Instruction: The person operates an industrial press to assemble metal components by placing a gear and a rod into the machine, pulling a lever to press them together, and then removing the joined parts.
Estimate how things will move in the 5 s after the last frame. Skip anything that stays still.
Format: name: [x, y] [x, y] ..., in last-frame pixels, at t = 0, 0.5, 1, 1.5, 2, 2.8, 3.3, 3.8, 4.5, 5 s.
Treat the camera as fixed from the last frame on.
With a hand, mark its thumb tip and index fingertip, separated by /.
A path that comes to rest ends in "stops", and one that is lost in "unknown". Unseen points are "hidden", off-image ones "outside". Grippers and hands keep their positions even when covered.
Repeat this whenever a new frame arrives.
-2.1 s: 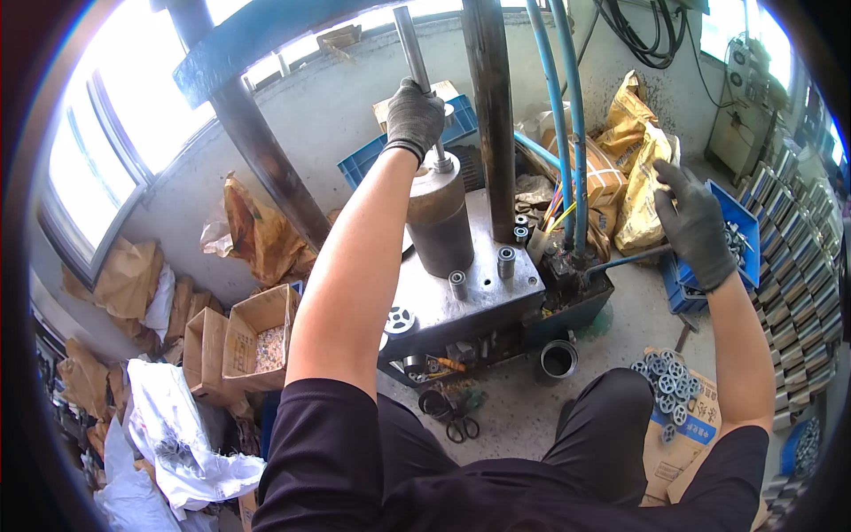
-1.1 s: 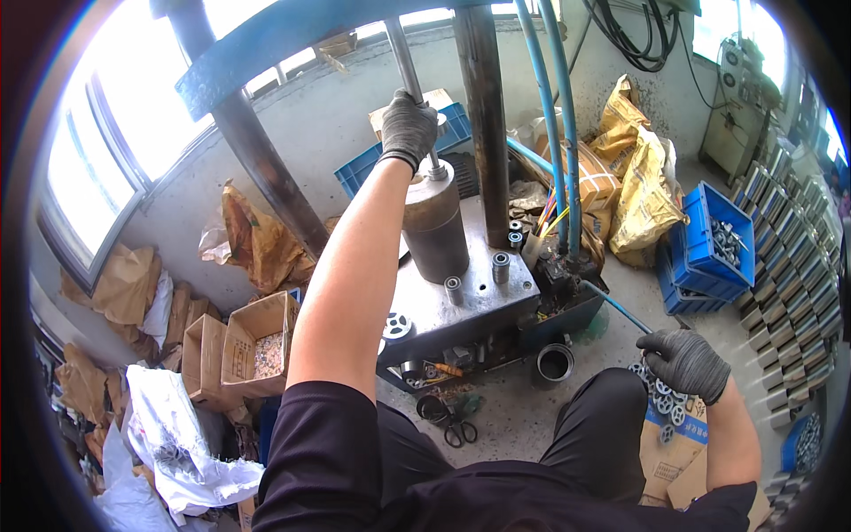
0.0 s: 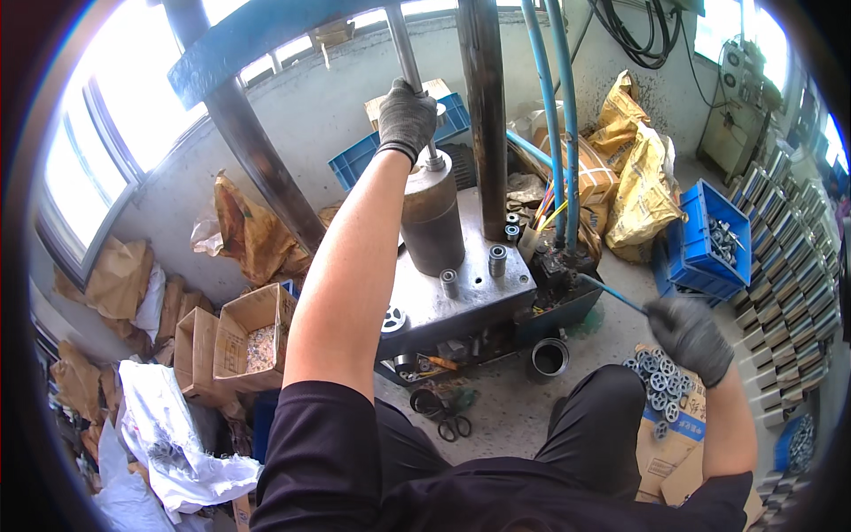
blue press lever with ball knob: [617, 295] [625, 232] [627, 258] [619, 293] [642, 302] stops
steel rod and gear assembly: [424, 120] [427, 121] [463, 315] [466, 309] [487, 363] [549, 389] [745, 481] [710, 530] hidden hidden
steel sleeve tube: [403, 47] [402, 50] [396, 273] [413, 273] stops
left hand: [424, 95]/[417, 92] [433, 107]/[425, 99] [466, 308]/[460, 287] [436, 289]/[463, 285] [470, 323]/[493, 341] [508, 367]/[514, 359] [530, 371]/[533, 362] [515, 368]/[520, 358] [369, 335]/[377, 320] [342, 498]/[347, 499]
right hand: [656, 322]/[651, 312] [631, 147]/[634, 142] [654, 194]/[657, 187] [651, 292]/[653, 279] [612, 344]/[619, 325] [570, 375]/[543, 384] [758, 468]/[754, 461] [717, 528]/[722, 519] [668, 403]/[667, 387] [531, 243]/[527, 221]

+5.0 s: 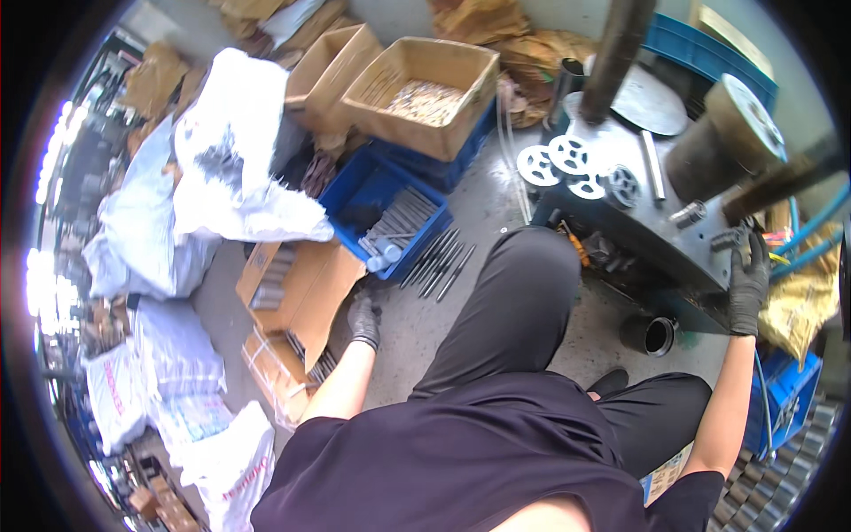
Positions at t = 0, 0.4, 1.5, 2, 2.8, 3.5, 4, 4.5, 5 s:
blue press lever with ball knob: [765, 399] [765, 399] [765, 399] [765, 399] [765, 399] [765, 399] [765, 399] [765, 399] [757, 366]
steel rod: hidden hidden [583, 75] [693, 257] [685, 226] [655, 162] [668, 236] [675, 256] [652, 262]
round spoked metal gear: [622, 185] [622, 185] [622, 185] [622, 185] [622, 185] [622, 185] [628, 196] [658, 286] [652, 304]
small steel bearing: hidden hidden [732, 247] [724, 250] [683, 226] hidden hidden [683, 244] [654, 237]
left hand: [370, 296]/[373, 299] [429, 314]/[424, 309] [610, 148]/[613, 133] [669, 271]/[668, 271] [644, 242]/[650, 202] [607, 208]/[607, 154] [613, 190]/[636, 158] [666, 296]/[663, 280] [662, 267]/[658, 287]
right hand: [739, 250]/[751, 233] [735, 250]/[742, 239] [729, 258]/[732, 243] [736, 260]/[730, 242] [697, 203]/[678, 198] [653, 133]/[647, 154] [673, 231]/[658, 220] [675, 268]/[691, 231] [774, 395]/[785, 379]

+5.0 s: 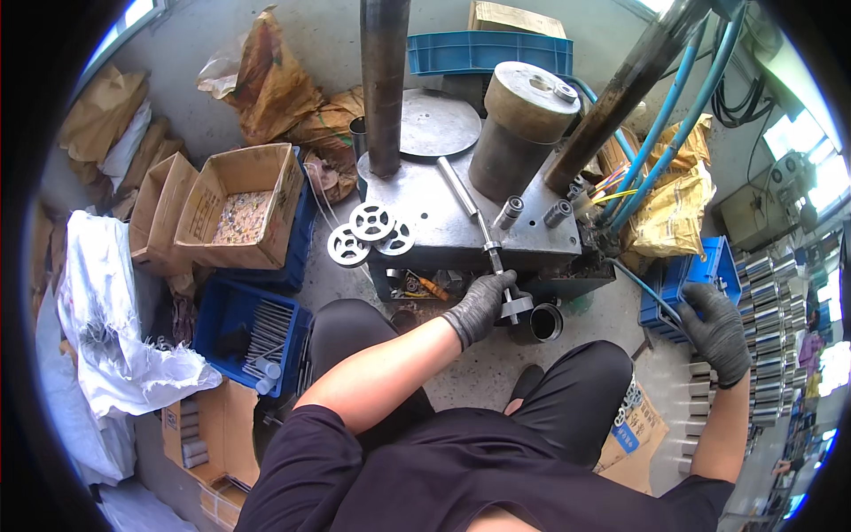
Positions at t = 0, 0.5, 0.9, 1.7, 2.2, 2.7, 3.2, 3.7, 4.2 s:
blue press lever with ball knob: [654, 295] [656, 297] [676, 289] [675, 259] [676, 277] [636, 313] stops
steel sleeve tube: [457, 188] [451, 186] [424, 181] outside outside outside outside stops
steel rod: [499, 270] [482, 259] [453, 246] [500, 31] [522, 37] [522, 43] [524, 42] [528, 44] [530, 44]
round spoked metal gear: [516, 306] [501, 286] [480, 279] [518, 70] [535, 74] stops
small steel bearing: [491, 247] [471, 239] [442, 223] [502, 11] [526, 18] [524, 32] [527, 32] stops
left hand: [510, 269]/[516, 288] [490, 251]/[502, 266] [473, 252]/[479, 262] [521, 43]/[514, 50] [536, 56]/[526, 53] [538, 58]/[530, 46] [539, 50]/[531, 48] [545, 49]/[533, 49] [545, 41]/[531, 54]
right hand: [684, 310]/[688, 290] [690, 323]/[693, 307] [729, 278]/[737, 270] [729, 202]/[737, 189] [726, 240]/[735, 225] [644, 381]/[641, 369] [647, 375]/[645, 374] stops

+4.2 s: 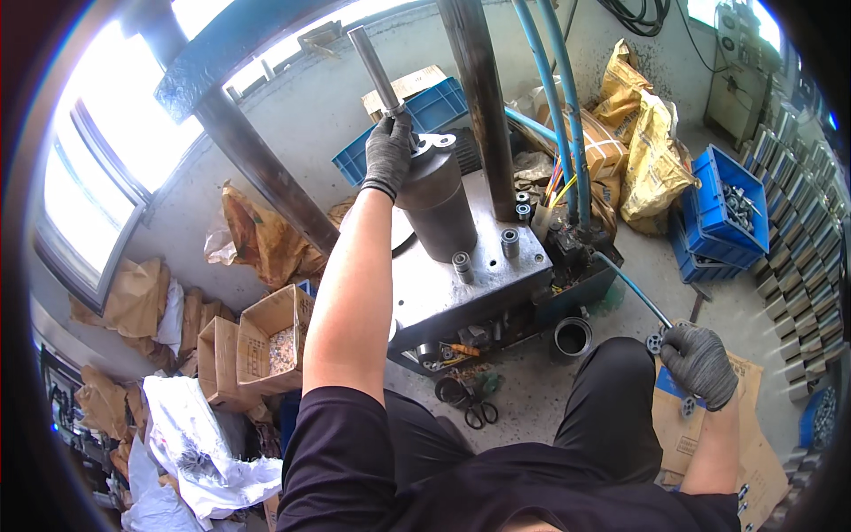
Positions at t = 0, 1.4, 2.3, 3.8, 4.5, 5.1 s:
blue press lever with ball knob: [636, 290] [637, 291] [638, 263] [638, 283] [637, 278] [637, 273]
steel sleeve tube: [374, 68] [374, 71] [364, 74] [378, 102] stops
steel rod: [399, 121] [400, 123] [397, 126] [409, 141] stops
small steel bearing: [395, 112] [397, 112] [392, 116] [406, 128] stops
left hand: [405, 111]/[407, 126] [412, 120]/[411, 122] [392, 112]/[396, 116] [394, 126]/[408, 115] stops
right hand: [668, 349]/[667, 347] [669, 350]/[671, 347] [677, 276]/[661, 250] [671, 336]/[665, 322] [675, 334]/[666, 320] [680, 304]/[674, 288]

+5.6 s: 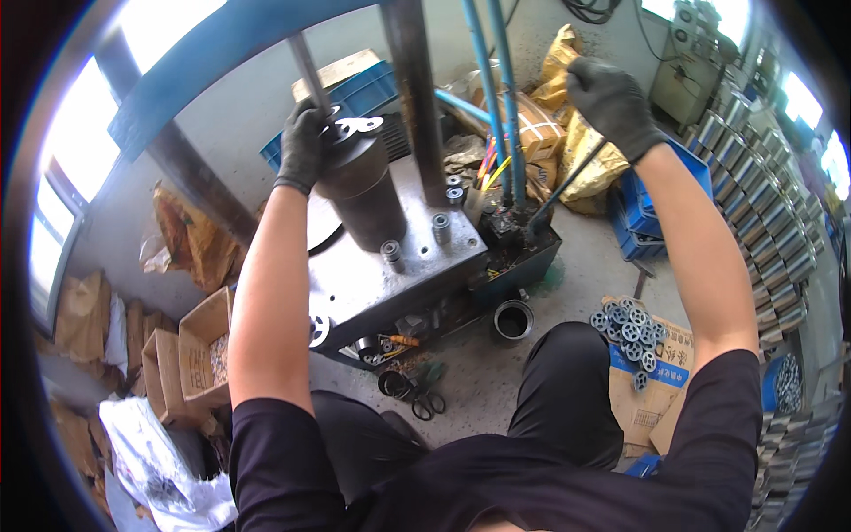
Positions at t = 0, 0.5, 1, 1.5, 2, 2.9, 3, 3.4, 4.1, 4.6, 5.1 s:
blue press lever with ball knob: [572, 178] [568, 175] [577, 184] [587, 188] [594, 243] [613, 257] stops
steel sleeve tube: [308, 72] [316, 65] [337, 63] [337, 63] [337, 63] [337, 63] [337, 63] [307, 67] [312, 71] [250, 101] [220, 150]
steel rod: [327, 120] [306, 130] [321, 128] [321, 128] [321, 128] [326, 120] [327, 119] [329, 115] [340, 118] [310, 121] [316, 129]
round spoked metal gear: [338, 130] [327, 135] [348, 133] [348, 133] [348, 133] [348, 133] [348, 133] [344, 131] [347, 129] [322, 122] [305, 126]
small steel bearing: hidden hidden hidden hidden hidden hidden hidden hidden [337, 115] [302, 119] [280, 135]
small steel bearing: hidden hidden hidden hidden hidden [409, 283] [420, 276] [458, 253] [398, 177] [360, 131] [356, 127]
left hand: [321, 111]/[331, 99] [293, 116]/[296, 110] [298, 123]/[292, 118] [378, 254]/[374, 241] [379, 259]/[380, 254] [402, 281]/[402, 268] [380, 242]/[376, 228] [331, 103]/[323, 106] [347, 116]/[335, 107] [323, 108]/[297, 101] [293, 116]/[267, 119]
right hand: [574, 78]/[577, 76] [561, 90]/[564, 88] [565, 94]/[567, 97] [573, 106]/[578, 105] [582, 257]/[594, 249] [425, 302]/[422, 284] [444, 286]/[443, 268] [457, 268]/[456, 254] [371, 128]/[368, 118] [357, 135]/[360, 123] [351, 139]/[354, 110]

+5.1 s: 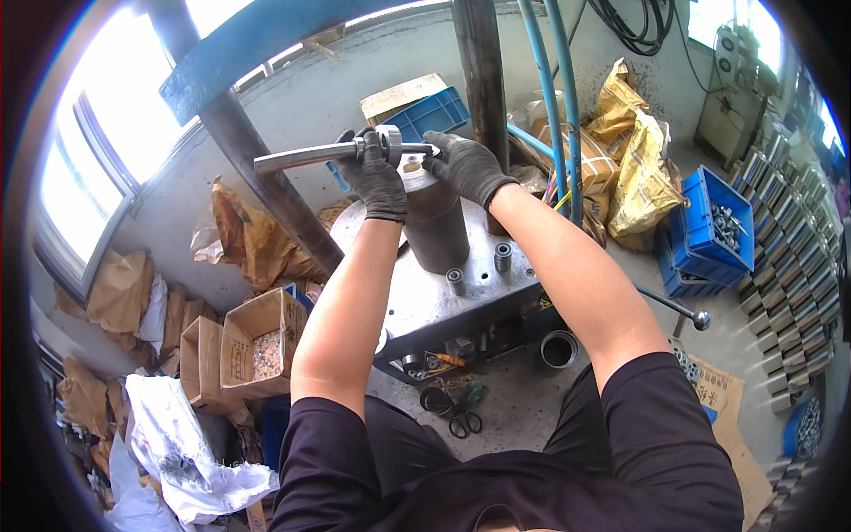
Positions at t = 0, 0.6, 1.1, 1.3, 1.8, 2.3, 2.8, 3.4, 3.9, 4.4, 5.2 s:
blue press lever with ball knob: [661, 301] [661, 301] [646, 275] [640, 242] [632, 229] [637, 273] [629, 286] [632, 300] [634, 248] [634, 300] [632, 300]
steel sleeve tube: [306, 157] [344, 75] [346, 73] [348, 74] [368, 48] [396, 40] stops
steel rod: [395, 148] [412, 133] [413, 134] [414, 136] [413, 129] [422, 129] stops
round spoked metal gear: [388, 145] [412, 120] [411, 118] [412, 119] [413, 108] [428, 105] stops
small steel bearing: [360, 149] [389, 109] [388, 109] [386, 110] hidden hidden hidden hidden hidden hidden hidden
left hand: [374, 133]/[348, 132] [400, 109]/[383, 102] [400, 107]/[383, 102] [403, 107]/[384, 102] [413, 95]/[396, 92] [423, 90]/[407, 88] stops
right hand: [428, 162]/[431, 134] [537, 237]/[532, 223] [675, 252]/[674, 245] [651, 165]/[653, 159] [643, 147]/[645, 143] [670, 258]/[672, 238] [664, 328]/[655, 315] [660, 358]/[658, 350] [660, 171]/[659, 159] [660, 351]/[655, 342] [658, 355]/[654, 343]

